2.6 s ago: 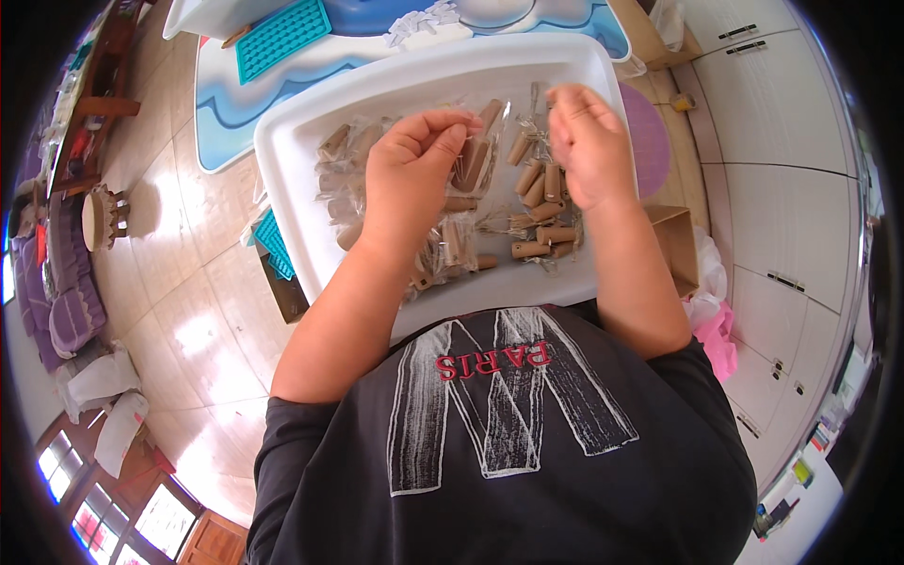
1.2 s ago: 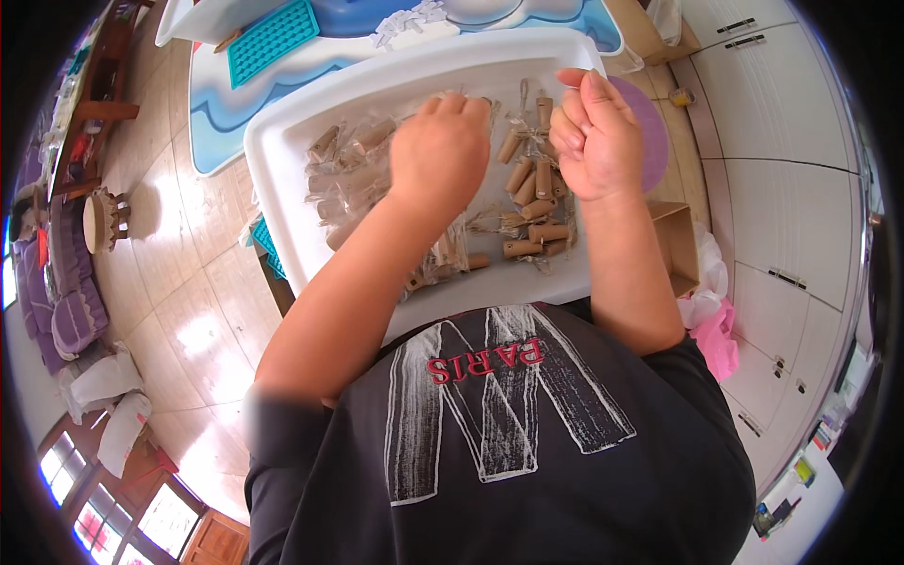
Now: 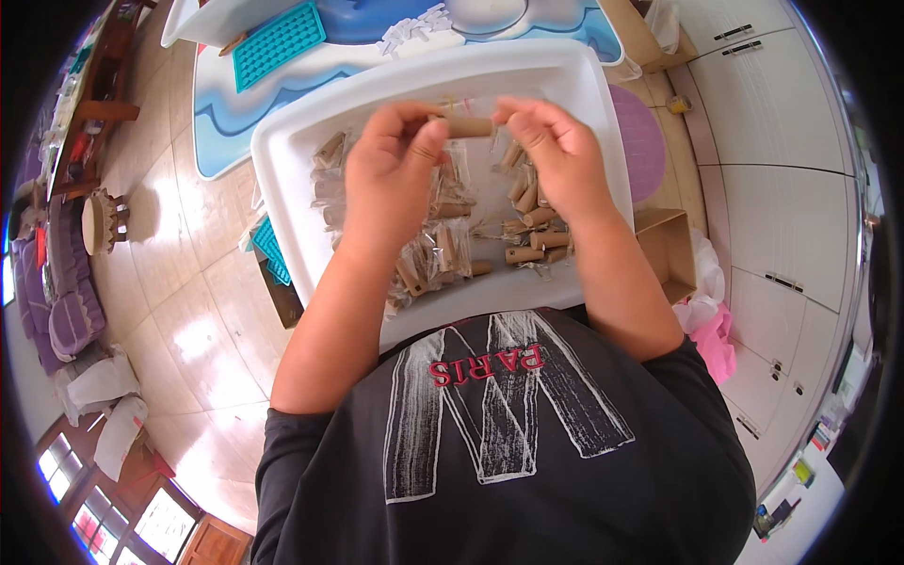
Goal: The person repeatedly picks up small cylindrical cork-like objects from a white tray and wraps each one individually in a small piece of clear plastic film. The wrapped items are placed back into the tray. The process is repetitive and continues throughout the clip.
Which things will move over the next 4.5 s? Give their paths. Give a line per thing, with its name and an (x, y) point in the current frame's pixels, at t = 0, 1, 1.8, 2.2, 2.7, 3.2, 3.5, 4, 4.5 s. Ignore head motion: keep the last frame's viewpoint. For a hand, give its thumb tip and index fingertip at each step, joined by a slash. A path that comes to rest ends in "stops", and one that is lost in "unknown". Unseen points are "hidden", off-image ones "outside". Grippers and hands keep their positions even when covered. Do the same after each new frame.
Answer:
brown cork-like cylinder with string: (463, 127) (486, 155) (475, 144) (505, 103) (506, 98) (507, 101) (506, 100) (522, 91) (507, 100)
bundle of clear plastic bags with yellow band: (449, 106) (449, 106) (449, 106) (449, 106) (441, 115) (450, 110) (456, 113) (400, 163) (381, 168)
left hand: (443, 125)/(439, 118) (464, 156)/(456, 140) (440, 127)/(453, 120) (413, 121)/(379, 110) (412, 139)/(391, 135) (425, 117)/(415, 112) (434, 114)/(431, 108) (372, 170)/(363, 158) (334, 191)/(337, 165)
right hand: (509, 123)/(503, 109) (541, 106)/(533, 108) (485, 153)/(489, 134) (526, 113)/(529, 100) (529, 110)/(532, 95) (529, 112)/(532, 96) (529, 110)/(533, 95) (549, 101)/(551, 87) (530, 109)/(532, 91)

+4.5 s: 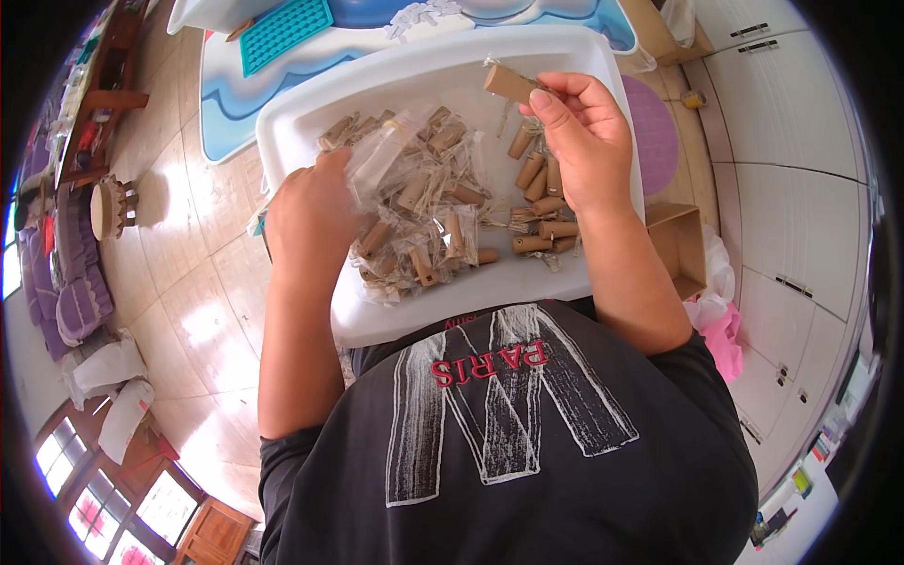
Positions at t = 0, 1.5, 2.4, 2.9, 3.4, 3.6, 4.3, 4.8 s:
brown cork-like cylinder with string: (513, 85) (474, 138) (440, 169) (442, 160) (467, 178) (465, 175) (484, 192) (482, 194)
bundle of clear plastic bags with yellow band: (381, 153) (380, 128) stops
small clear plastic bag: hidden (404, 155) (449, 167) (440, 156) (463, 155) (464, 163) (481, 186) (480, 187)
left hand: (337, 176)/(341, 151) (359, 155)/(359, 162) (441, 187)/(434, 167) (452, 170)/(448, 158) (465, 155)/(459, 147) (450, 136)/(454, 133) (470, 155)/(478, 143) (466, 159)/(475, 149)
right hand: (536, 93)/(538, 76) (490, 151)/(490, 121) (486, 169)/(478, 144) (475, 157)/(475, 143) (489, 137)/(485, 139) (498, 127)/(489, 135) (474, 150)/(476, 134) (572, 81)/(557, 87)

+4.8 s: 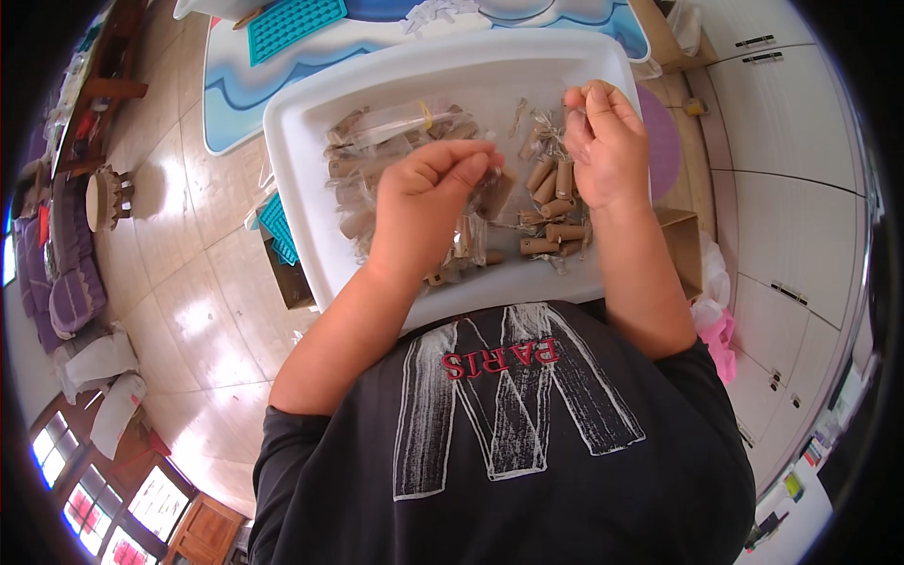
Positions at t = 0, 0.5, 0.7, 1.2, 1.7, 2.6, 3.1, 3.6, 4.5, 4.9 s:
brown cork-like cylinder with string: (496, 195) (487, 177) (489, 178) (476, 183) hidden hidden hidden hidden hidden hidden
brown cork-like cylinder with string: (533, 144) (533, 144) (533, 144) (533, 144) (533, 144) hidden hidden (497, 104) (470, 103) (472, 103)
small clear plastic bag: (494, 188) (483, 166) (485, 167) (476, 174) hidden hidden hidden hidden hidden hidden
left hand: (482, 159)/(490, 150) (452, 139)/(462, 136) (446, 142)/(458, 138) (445, 152)/(441, 138) (498, 182)/(498, 173) (533, 157)/(523, 133) (534, 149)/(525, 120) (480, 92)/(481, 107) (450, 104)/(453, 115) (449, 101)/(455, 113)
right hand: (589, 87)/(573, 92) (505, 138)/(498, 139) (510, 137)/(500, 135) (504, 128)/(494, 135) (608, 79)/(574, 79) (661, 80)/(639, 110) (611, 82)/(585, 69) (544, 104)/(541, 95) (505, 147)/(539, 117) (506, 140)/(521, 127)

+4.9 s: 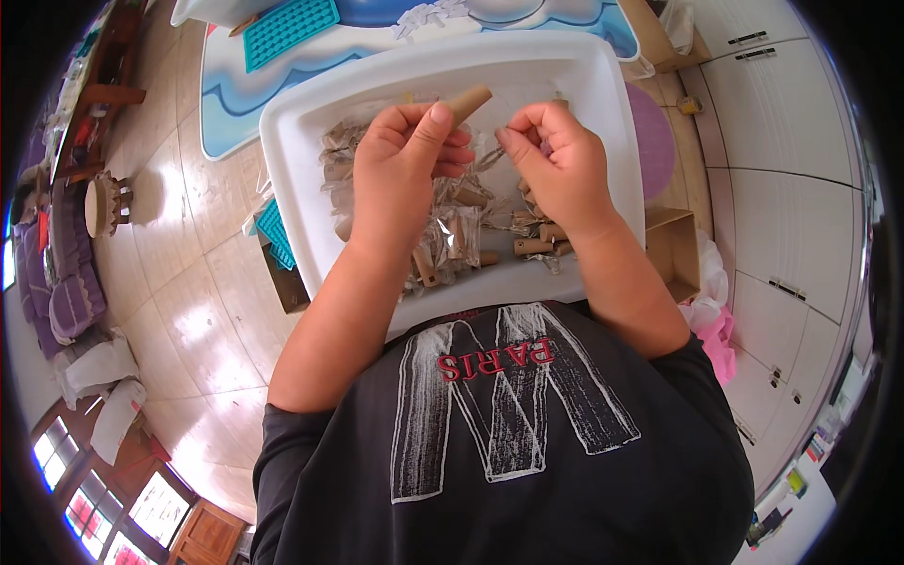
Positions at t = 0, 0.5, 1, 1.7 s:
brown cork-like cylinder with string: (463, 106) (449, 139) (439, 142) (481, 136)
left hand: (440, 104)/(447, 116) (465, 120)/(468, 142) (477, 139)/(463, 127) (472, 129)/(483, 123)
right hand: (497, 142)/(512, 128) (519, 132)/(519, 124) (512, 130)/(511, 120) (527, 130)/(522, 114)

